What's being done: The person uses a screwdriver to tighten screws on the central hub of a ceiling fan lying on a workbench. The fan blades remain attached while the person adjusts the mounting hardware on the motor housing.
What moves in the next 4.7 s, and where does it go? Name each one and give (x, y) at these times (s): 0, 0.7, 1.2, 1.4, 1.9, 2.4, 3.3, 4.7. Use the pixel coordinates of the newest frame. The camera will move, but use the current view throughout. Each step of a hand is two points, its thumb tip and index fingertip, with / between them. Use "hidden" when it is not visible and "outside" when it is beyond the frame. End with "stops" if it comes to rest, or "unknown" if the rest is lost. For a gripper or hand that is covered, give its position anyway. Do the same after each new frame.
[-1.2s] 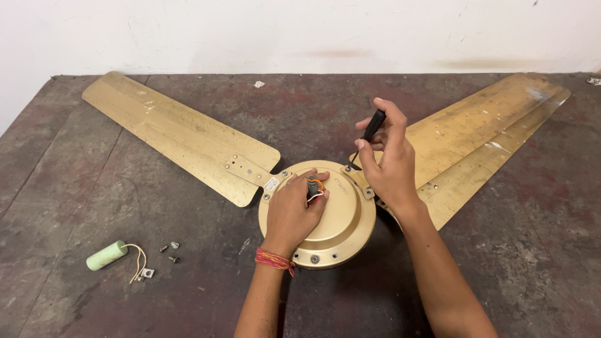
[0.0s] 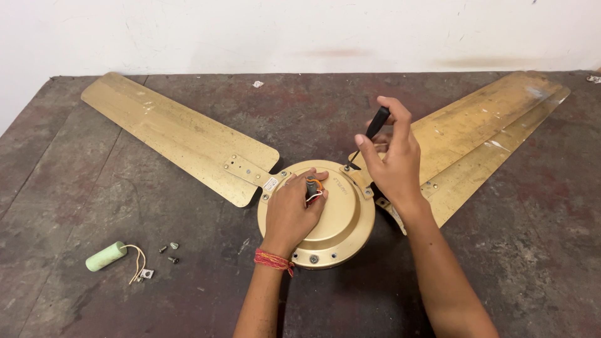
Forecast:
black-handled screwdriver: (372, 131) (369, 134) (363, 131) (376, 127) (377, 128) (382, 128) (355, 163) (356, 160)
right hand: (363, 137)/(385, 100) (360, 138)/(379, 104) (354, 138)/(368, 106) (373, 134)/(397, 92) (369, 135)/(398, 89) (381, 140)/(397, 95) (346, 169)/(348, 164) (344, 167)/(355, 162)

